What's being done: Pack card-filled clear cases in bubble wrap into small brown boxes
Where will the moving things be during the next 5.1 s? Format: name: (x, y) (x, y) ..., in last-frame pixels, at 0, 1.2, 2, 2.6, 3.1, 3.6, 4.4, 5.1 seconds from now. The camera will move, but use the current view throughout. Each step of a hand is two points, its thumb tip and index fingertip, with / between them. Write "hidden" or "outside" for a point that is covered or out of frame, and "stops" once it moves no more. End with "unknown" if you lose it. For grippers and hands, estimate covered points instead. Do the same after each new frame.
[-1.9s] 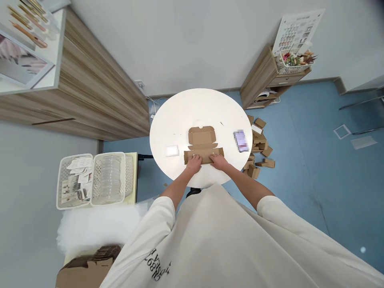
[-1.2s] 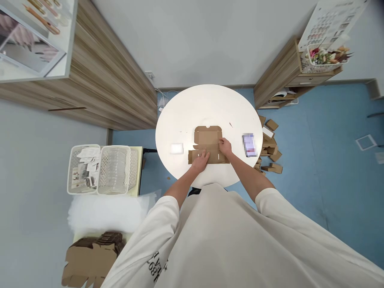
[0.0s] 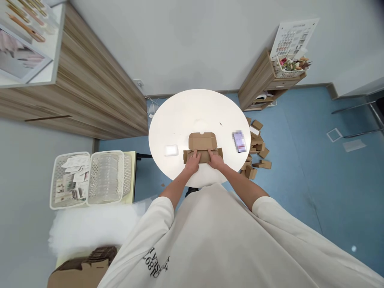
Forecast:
left hand: (196, 164)/(200, 154) (196, 161)/(197, 156) (197, 163)/(196, 152) (195, 165)/(196, 149) (195, 165)/(196, 149) (196, 165)/(196, 149) (196, 166)/(197, 149) (195, 161)/(193, 150)
right hand: (208, 162)/(208, 149) (208, 162)/(208, 148) (208, 162)/(208, 148) (221, 161)/(221, 150) (217, 158)/(214, 153) (214, 157)/(213, 153) (212, 159)/(211, 155) (209, 163)/(208, 150)

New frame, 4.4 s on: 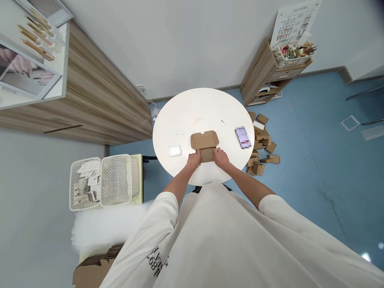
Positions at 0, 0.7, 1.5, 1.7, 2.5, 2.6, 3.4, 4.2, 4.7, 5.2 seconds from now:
bubble-wrapped white case: (175, 150) (175, 150) (174, 151) (174, 151) (197, 154) (203, 154) (207, 154) (207, 154) (207, 154) hidden
left hand: (199, 164)/(200, 148) (198, 160)/(196, 149) (175, 152)/(168, 152) (175, 153)/(169, 153) (194, 156)/(189, 156) (201, 157)/(197, 156) (196, 151)/(195, 149) (191, 140)/(195, 143) (189, 139)/(195, 145) (197, 162)/(197, 158)
right hand: (215, 157)/(214, 153) (212, 161)/(210, 148) (212, 161)/(210, 148) (212, 161)/(210, 148) (212, 161)/(211, 148) (212, 161)/(211, 148) (213, 160)/(210, 148) (219, 137)/(216, 138) (222, 136)/(215, 139) (215, 162)/(213, 155)

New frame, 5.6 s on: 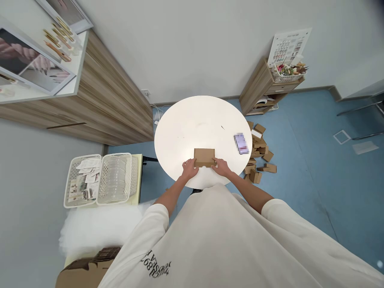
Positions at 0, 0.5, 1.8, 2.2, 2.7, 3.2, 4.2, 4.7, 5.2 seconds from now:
small brown cardboard box: (204, 157) (205, 152) (204, 149) (205, 150) (204, 150) (203, 157) (207, 160) (242, 149) (274, 142)
left hand: (197, 167)/(197, 159) (196, 156)/(194, 150) (195, 150)/(196, 148) (195, 161)/(196, 148) (196, 156)/(195, 146) (195, 166)/(196, 159) (202, 171)/(202, 163) (236, 163)/(236, 154) (263, 150)/(260, 142)
right hand: (213, 166)/(212, 158) (215, 155)/(215, 148) (215, 150)/(214, 144) (211, 158)/(215, 147) (210, 154)/(214, 145) (212, 162)/(212, 158) (215, 167)/(215, 162) (251, 158)/(250, 153) (281, 148)/(280, 143)

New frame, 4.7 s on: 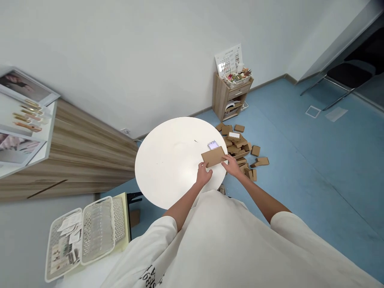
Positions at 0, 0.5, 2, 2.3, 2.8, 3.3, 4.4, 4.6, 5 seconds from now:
small brown cardboard box: (213, 157) (239, 140) hidden hidden hidden hidden hidden hidden hidden
left hand: (211, 171)/(209, 163) (231, 151)/(227, 144) (184, 190)/(182, 182) (171, 203)/(169, 194) (154, 209)/(151, 202) (131, 234)/(128, 227) (100, 265)/(103, 252) (99, 267)/(100, 253) (88, 265)/(85, 252)
right hand: (222, 162)/(222, 158) (245, 144)/(245, 140) (196, 180)/(193, 175) (181, 194)/(179, 189) (163, 196)/(160, 192) (141, 219)/(137, 218) (102, 257)/(114, 251) (102, 257)/(110, 253) (99, 247)/(96, 251)

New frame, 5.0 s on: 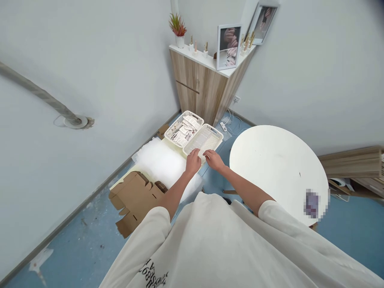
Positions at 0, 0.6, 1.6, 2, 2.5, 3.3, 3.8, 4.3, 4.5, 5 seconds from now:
clear hinged plastic case: (202, 155) (244, 164) (286, 186) (282, 184) (280, 184) (283, 186) (284, 187) (284, 187) (282, 186) (280, 186)
left hand: (197, 158)/(201, 150) (233, 164)/(236, 157) unknown
right hand: (208, 157)/(202, 156) (248, 165)/(247, 162) (275, 192)/(273, 185) (277, 194)/(274, 188) (274, 193)/(272, 187) (281, 189)/(275, 190) (280, 189)/(275, 188) (279, 193)/(275, 190) stops

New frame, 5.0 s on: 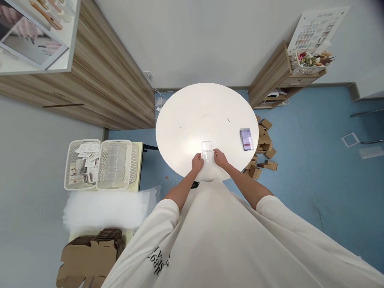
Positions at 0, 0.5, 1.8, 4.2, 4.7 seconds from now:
left hand: (202, 161)/(202, 154) (206, 160)/(204, 154) (143, 171)/(141, 167) unknown
right hand: (216, 155)/(213, 151) (213, 157)/(210, 153) (156, 161)/(152, 161) (112, 156)/(110, 156) (104, 163)/(101, 161)

